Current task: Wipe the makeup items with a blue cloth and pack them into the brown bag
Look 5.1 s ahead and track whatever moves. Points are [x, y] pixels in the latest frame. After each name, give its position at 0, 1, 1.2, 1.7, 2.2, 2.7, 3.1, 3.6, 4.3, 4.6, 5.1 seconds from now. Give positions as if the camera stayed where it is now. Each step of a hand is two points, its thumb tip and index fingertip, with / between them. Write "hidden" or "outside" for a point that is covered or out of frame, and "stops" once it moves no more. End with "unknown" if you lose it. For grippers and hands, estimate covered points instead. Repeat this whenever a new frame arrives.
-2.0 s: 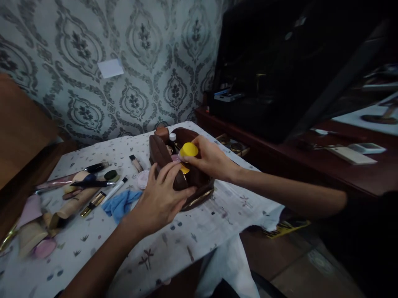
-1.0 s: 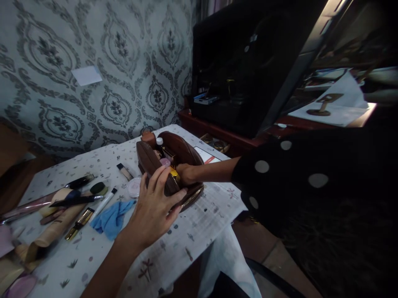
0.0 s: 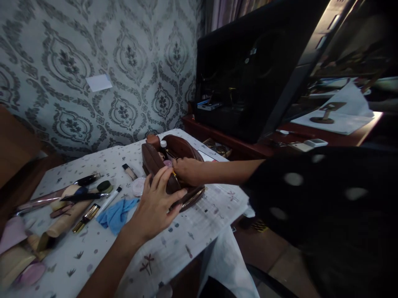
beige foundation bottle with square black cap: [129, 171] [129, 171] [129, 171] [128, 169] [124, 173] [121, 186] [124, 188] [130, 192] [129, 201] [130, 197] [127, 202]
blue cloth: [118, 214] [118, 214] [118, 214] [118, 214] [118, 214] [118, 214] [118, 214] [111, 225] [123, 194] [125, 195] [126, 204]
left hand: [178, 201]/[186, 191] [173, 199]/[184, 181] [154, 197]/[154, 179] [136, 168]/[133, 165] [124, 171]/[115, 163] [121, 181]/[117, 175] [123, 187]/[118, 178] [122, 204]/[122, 191] [115, 200]/[118, 192] [120, 209]/[124, 205] [120, 217]/[124, 212]

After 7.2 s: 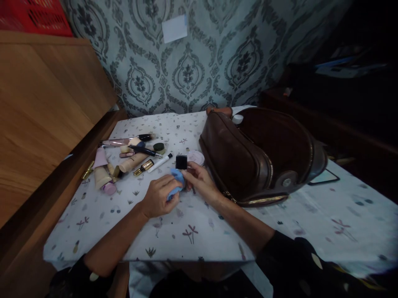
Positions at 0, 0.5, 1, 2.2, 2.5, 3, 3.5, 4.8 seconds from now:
beige foundation bottle with square black cap: [182, 170] [175, 180] [175, 183] [178, 172] [184, 167] [188, 168] [187, 165] [285, 140]
blue cloth: [176, 183] [162, 166] [163, 168] [168, 179] [169, 175] [169, 161] hidden [174, 176]
left hand: [177, 188]/[183, 187] [165, 163]/[170, 161] [170, 167]/[165, 168] [169, 164]/[172, 174] [182, 184]/[181, 173] [173, 172]/[170, 171] [184, 180]/[183, 169] [271, 165]/[280, 156]
right hand: [180, 169]/[181, 170] [173, 181]/[171, 176] [172, 182]/[169, 175] [175, 174]/[177, 169] [184, 166]/[184, 163] [182, 169]/[186, 164] [183, 173]/[189, 163] [285, 145]/[281, 132]

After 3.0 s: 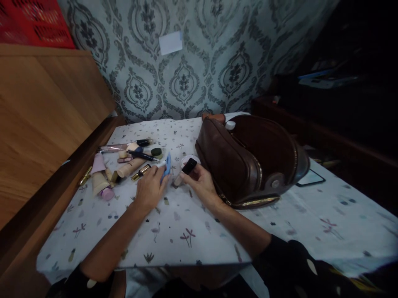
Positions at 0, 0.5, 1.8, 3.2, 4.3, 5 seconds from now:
beige foundation bottle with square black cap: [185, 172] [183, 169] [272, 146] hidden [259, 148] [260, 147]
blue cloth: [167, 166] hidden [165, 183] stops
brown leather makeup bag: [250, 161] [250, 161] [257, 160] [257, 157] stops
left hand: [171, 175]/[168, 175] [181, 184]/[181, 173] [260, 168]/[268, 159] [256, 169]/[264, 159] stops
right hand: [179, 173]/[183, 168] [180, 176]/[186, 167] [273, 150]/[269, 138] [254, 145]/[248, 143] [267, 150]/[259, 147] [273, 162]/[272, 166]

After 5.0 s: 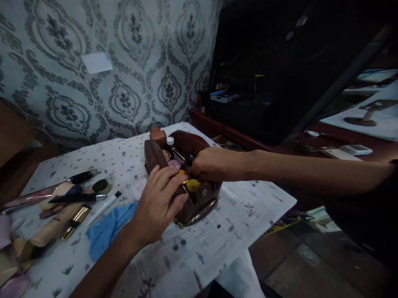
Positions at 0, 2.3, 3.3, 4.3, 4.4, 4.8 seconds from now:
left hand: [183, 192]/[188, 179] [187, 194]/[194, 180] [158, 231]/[172, 214] [81, 204]/[87, 193] [81, 203]/[86, 192] [77, 186]/[82, 183]
right hand: [199, 174]/[200, 177] [220, 201]/[219, 208] [206, 217]/[203, 216] [116, 223]/[111, 224] stops

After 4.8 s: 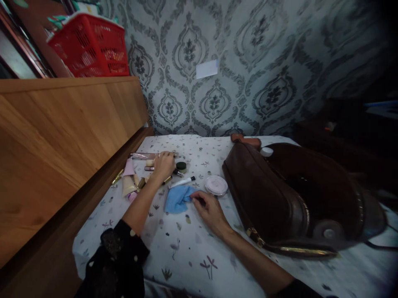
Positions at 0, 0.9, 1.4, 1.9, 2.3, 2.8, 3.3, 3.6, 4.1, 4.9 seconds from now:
dark bottle with silver cap: [172, 155] [183, 149] [188, 155] [202, 182] [195, 167] [199, 162] [194, 174] [198, 173] [196, 173] [192, 173]
left hand: [173, 159]/[173, 158] [183, 153]/[181, 149] [189, 159]/[187, 155] [202, 182]/[201, 183] [196, 172]/[193, 167] [203, 167]/[197, 160] [201, 177]/[194, 175] [204, 178]/[194, 175] [202, 178]/[192, 173] [196, 174]/[191, 170]
right hand: [195, 199]/[190, 198] [196, 197]/[193, 193] [196, 196]/[192, 194] [204, 200]/[197, 200] [201, 200]/[195, 200] [198, 202]/[196, 198] [196, 213]/[193, 210] outside [391, 253]/outside outside

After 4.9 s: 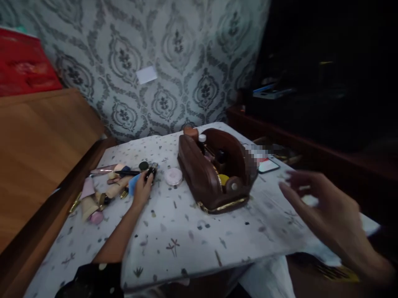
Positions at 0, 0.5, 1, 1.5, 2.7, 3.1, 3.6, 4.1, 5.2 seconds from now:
blue cloth: [133, 184] [133, 184] [133, 184] [146, 173] [145, 183] [145, 187] [147, 188] stops
dark bottle with silver cap: [150, 173] [149, 174] [162, 179] [160, 179] [158, 182] [154, 184] [159, 181] [161, 181] [157, 186]
left hand: [152, 173]/[151, 170] [151, 174]/[151, 171] [157, 182]/[162, 174] [142, 178]/[146, 175] unknown
right hand: [270, 186]/[275, 177] [164, 193]/[164, 181] [157, 186]/[164, 174] [159, 185]/[162, 175] [153, 184]/[156, 183] [150, 191]/[155, 190] [154, 188]/[160, 186] [157, 188]/[164, 183] [154, 185]/[156, 188]

